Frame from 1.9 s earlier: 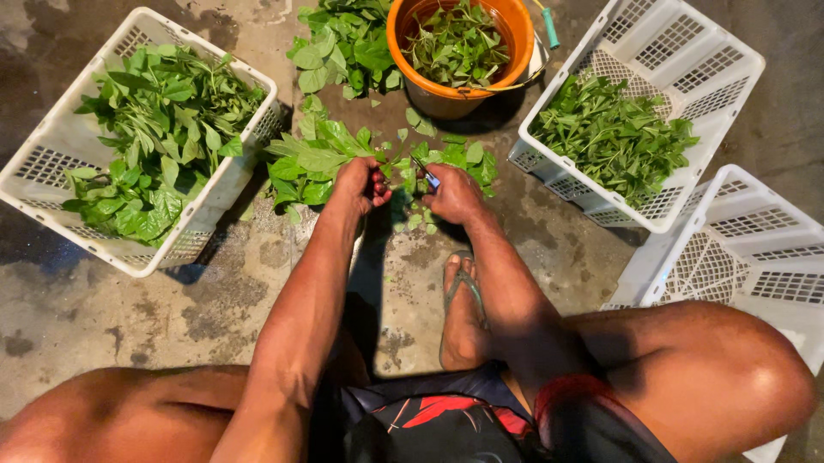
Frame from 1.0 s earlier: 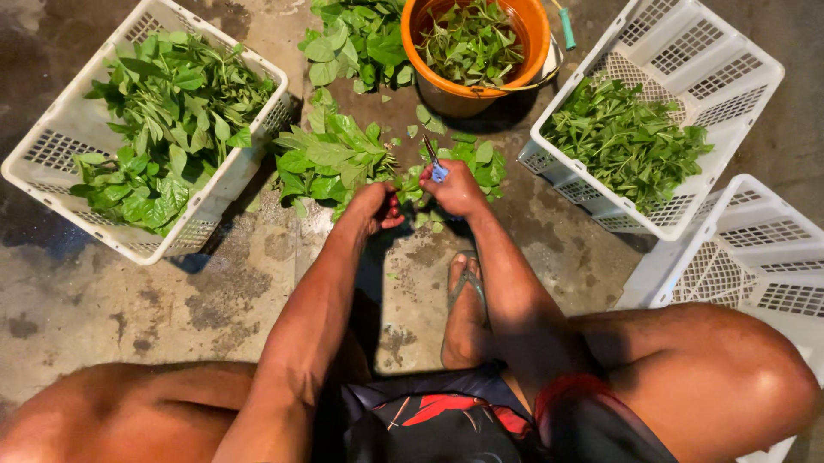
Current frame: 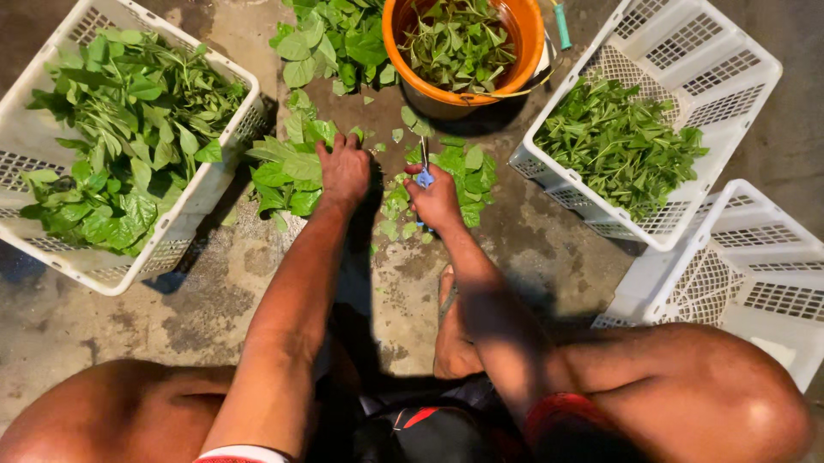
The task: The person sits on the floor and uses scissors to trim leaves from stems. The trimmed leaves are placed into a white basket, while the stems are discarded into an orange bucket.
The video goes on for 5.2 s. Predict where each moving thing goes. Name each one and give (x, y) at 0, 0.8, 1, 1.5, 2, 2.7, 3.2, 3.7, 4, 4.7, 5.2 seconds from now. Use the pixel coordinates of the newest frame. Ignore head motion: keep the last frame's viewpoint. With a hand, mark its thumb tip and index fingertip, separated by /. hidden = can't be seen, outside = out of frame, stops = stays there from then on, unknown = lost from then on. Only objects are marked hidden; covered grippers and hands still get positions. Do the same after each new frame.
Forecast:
blue-handled scissors: (424, 176) (423, 160) (427, 156) (436, 154) (397, 190) (409, 187) (422, 181) (425, 183) (419, 196) (425, 196) (440, 143)
thin sprig with small leaves: hidden (374, 151) (381, 153) (386, 151) (366, 145) (383, 148) (391, 156) (388, 171) (395, 181) (402, 202) hidden
left hand: (362, 162)/(361, 161) (357, 137)/(358, 129) (356, 143)/(364, 143) (380, 174)/(380, 167) (359, 164)/(356, 153) (369, 171)/(368, 159) (376, 178)/(374, 173) (382, 185)/(378, 178) (380, 196)/(381, 188) (401, 201)/(404, 199) (407, 221)/(404, 214)
right hand: (404, 182)/(407, 173) (395, 171)/(400, 140) (398, 162)/(402, 157) (410, 164)/(414, 160) (387, 212)/(392, 190) (411, 215)/(415, 195) (424, 214)/(425, 201) (430, 210)/(430, 198) (432, 222)/(426, 204) (400, 208)/(404, 199) (413, 152)/(420, 149)

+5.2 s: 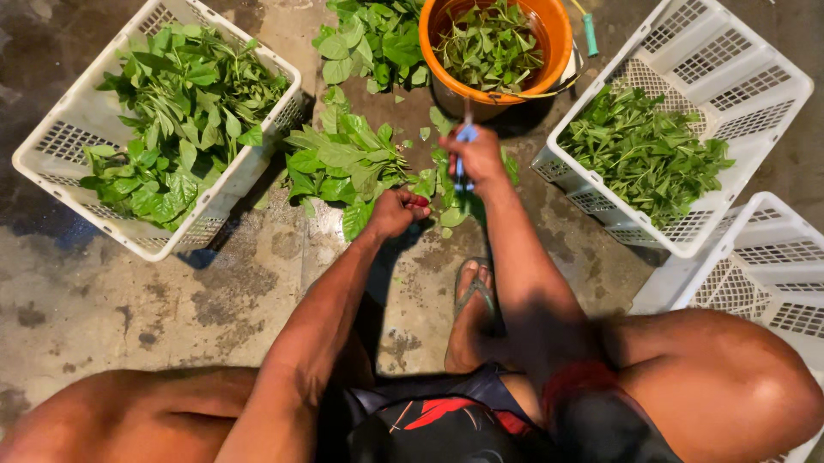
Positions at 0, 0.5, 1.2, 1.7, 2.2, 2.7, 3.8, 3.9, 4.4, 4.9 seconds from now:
blue-handled scissors: (466, 134) (424, 154) (397, 185) (400, 191) (437, 167) (438, 158) (461, 145) (460, 145) (462, 146) (464, 159)
sprig with large broad leaves: hidden hidden hidden (372, 183) (398, 147) (410, 138) (404, 135) (416, 137) (414, 149) (401, 152)
left hand: (427, 212)/(424, 205) (424, 218)/(420, 217) (423, 238)/(415, 239) (411, 246)/(404, 245) (419, 209)/(421, 203) (420, 188)/(415, 183) (418, 171)/(417, 170) (416, 170)/(423, 170) (406, 175)/(405, 171) (395, 163)/(391, 157)
right hand: (439, 140)/(447, 139) (411, 163)/(414, 156) (402, 196)/(391, 176) (402, 201)/(401, 194) (422, 182)/(421, 181) (419, 177)/(422, 169) (432, 164)/(445, 140) (426, 156)/(442, 133) (428, 163)/(441, 135) (434, 162)/(442, 153)

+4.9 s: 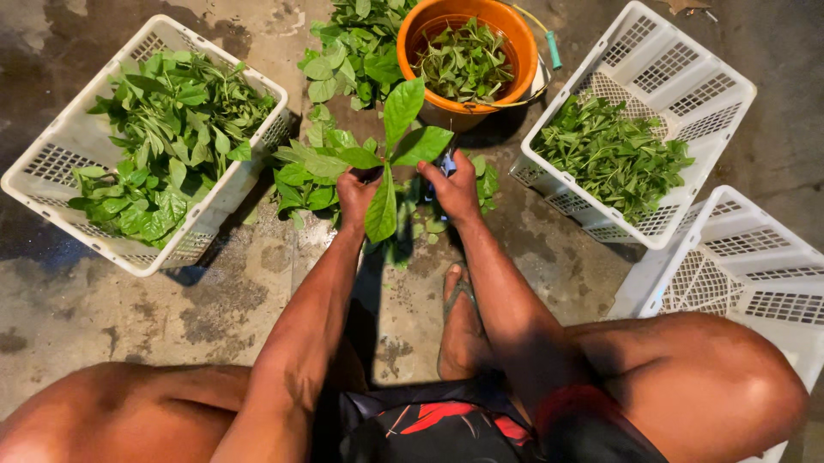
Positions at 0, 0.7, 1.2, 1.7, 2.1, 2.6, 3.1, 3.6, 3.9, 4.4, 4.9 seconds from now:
blue-handled scissors: (449, 161) (419, 188) (437, 188) (443, 179) (439, 182) (452, 184) (453, 183) (452, 160) (497, 119) (451, 166) (442, 171)
sprig with large broad leaves: (390, 157) (410, 160) (413, 156) (409, 180) (410, 153) (422, 155) (433, 170) (413, 163) hidden hidden hidden
left hand: (385, 168)/(381, 163) (376, 178)/(386, 163) (384, 169)/(382, 164) (388, 177)/(388, 171) (401, 181)/(402, 173) (400, 182)/(404, 174) (392, 191)/(401, 182) (396, 195)/(400, 174) (393, 225)/(388, 220) (387, 185)/(390, 185) (381, 171)/(384, 168)
right hand: (421, 164)/(428, 155) (408, 209)/(420, 191) (439, 213)/(441, 196) (449, 201)/(447, 193) (444, 207)/(441, 186) (449, 205)/(448, 191) (460, 205)/(456, 196) (430, 169)/(434, 171) (484, 97)/(480, 97) (431, 168)/(430, 167) (423, 171)/(421, 172)

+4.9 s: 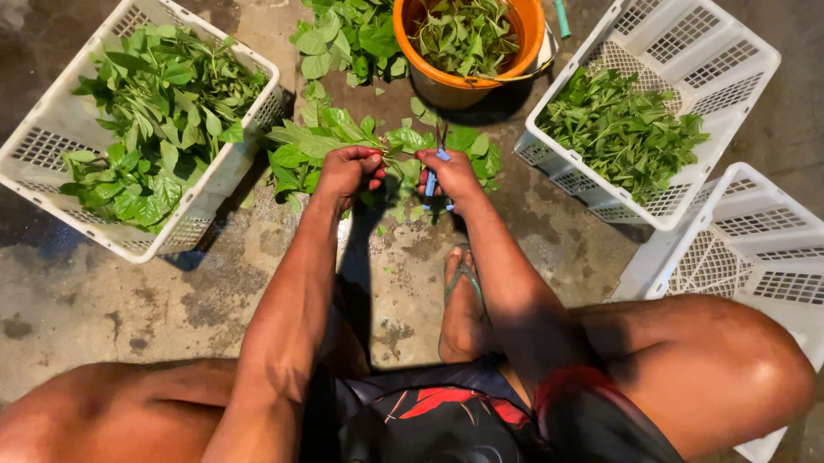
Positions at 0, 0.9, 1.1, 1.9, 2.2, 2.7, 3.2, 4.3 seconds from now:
blue-handled scissors: (440, 156) (422, 159) (426, 164) (427, 158) (434, 163) (437, 164) (452, 138) (465, 155)
sprig with pale green leaves: (403, 165) (402, 156) (407, 161) (407, 143) (410, 154) (411, 153) hidden hidden
left hand: (377, 157)/(380, 154) (379, 139)/(385, 142) (385, 144)/(391, 148) (382, 144)/(386, 153) (379, 140)/(383, 148) (387, 152)/(393, 158) (385, 167)/(389, 178) (401, 152)/(401, 153)
right hand: (421, 157)/(418, 157) (424, 174)/(422, 159) (431, 180)/(429, 166) (420, 179)/(428, 167) (435, 185)/(433, 158) (435, 181)/(434, 170) (432, 146)/(436, 145) (446, 156)/(446, 152)

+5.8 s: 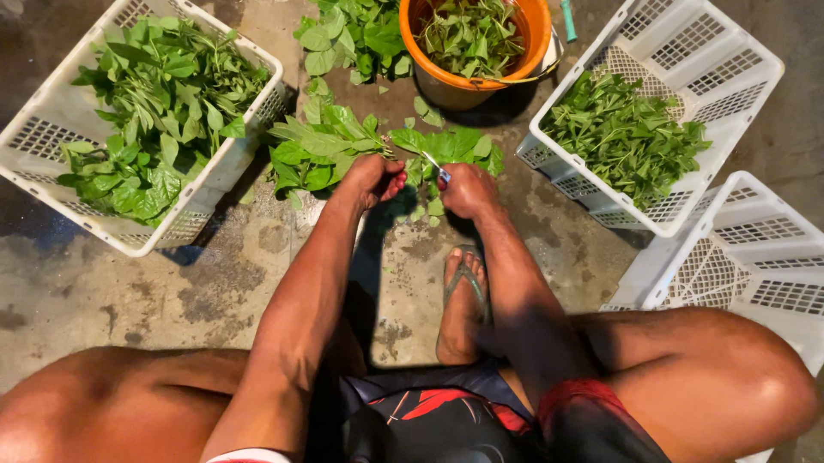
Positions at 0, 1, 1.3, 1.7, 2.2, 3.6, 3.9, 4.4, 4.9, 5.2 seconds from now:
blue-handled scissors: (442, 174) (431, 143) (404, 150) (397, 149) (400, 121) (420, 151) (421, 155) (418, 166) (421, 175) (427, 177)
long leafy stem: hidden hidden hidden (353, 140) (345, 100) (366, 121) (374, 127) (375, 130) (391, 133) (402, 133)
left hand: (399, 163)/(402, 167) (406, 201)/(405, 206) (403, 201)/(401, 205) (400, 201)/(397, 206) (395, 196)/(392, 201) (383, 143)/(382, 138) (387, 148)/(386, 141) (386, 156)/(384, 152) (394, 163)/(390, 154) (398, 162)/(394, 154)
right hand: (447, 192)/(443, 184) (415, 145)/(421, 145) (391, 160)/(402, 146) (387, 161)/(397, 157) (383, 130)/(381, 128) (396, 159)/(399, 154) (400, 166)/(401, 160) (421, 185)/(413, 163) (418, 191)/(417, 171) (420, 189)/(430, 184)

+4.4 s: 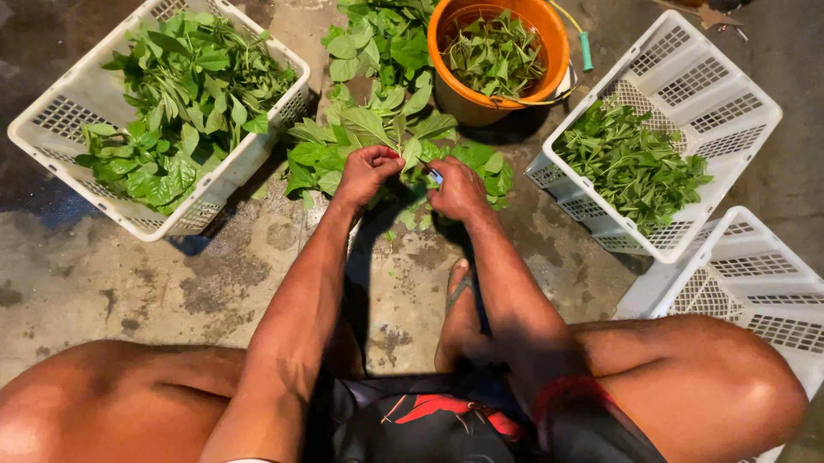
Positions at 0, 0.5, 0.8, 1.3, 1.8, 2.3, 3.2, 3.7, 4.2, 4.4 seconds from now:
blue-handled scissors: (433, 175) (435, 184) (439, 186) (449, 182) (457, 182) (454, 178) (468, 153) (435, 125) (428, 96) (437, 92)
long leafy stem: (393, 136) (408, 141) (419, 141) (421, 144) (415, 156) (420, 153) hidden hidden hidden hidden
left hand: (401, 163)/(399, 159) (408, 170)/(405, 161) (413, 170)/(409, 161) (407, 173)/(410, 166) (408, 181)/(411, 173) (406, 180)/(407, 173) (406, 192)/(401, 182) (416, 191)/(416, 185) (410, 174)/(410, 171) (393, 148)/(382, 144)
right hand: (433, 194)/(428, 172) (430, 199)/(431, 180) (432, 198)/(442, 193) (435, 195)/(446, 176) (444, 202)/(453, 183) (454, 200)/(454, 179) (450, 160)/(449, 159) (412, 129)/(416, 113) (405, 100)/(406, 81) (415, 99)/(414, 80)

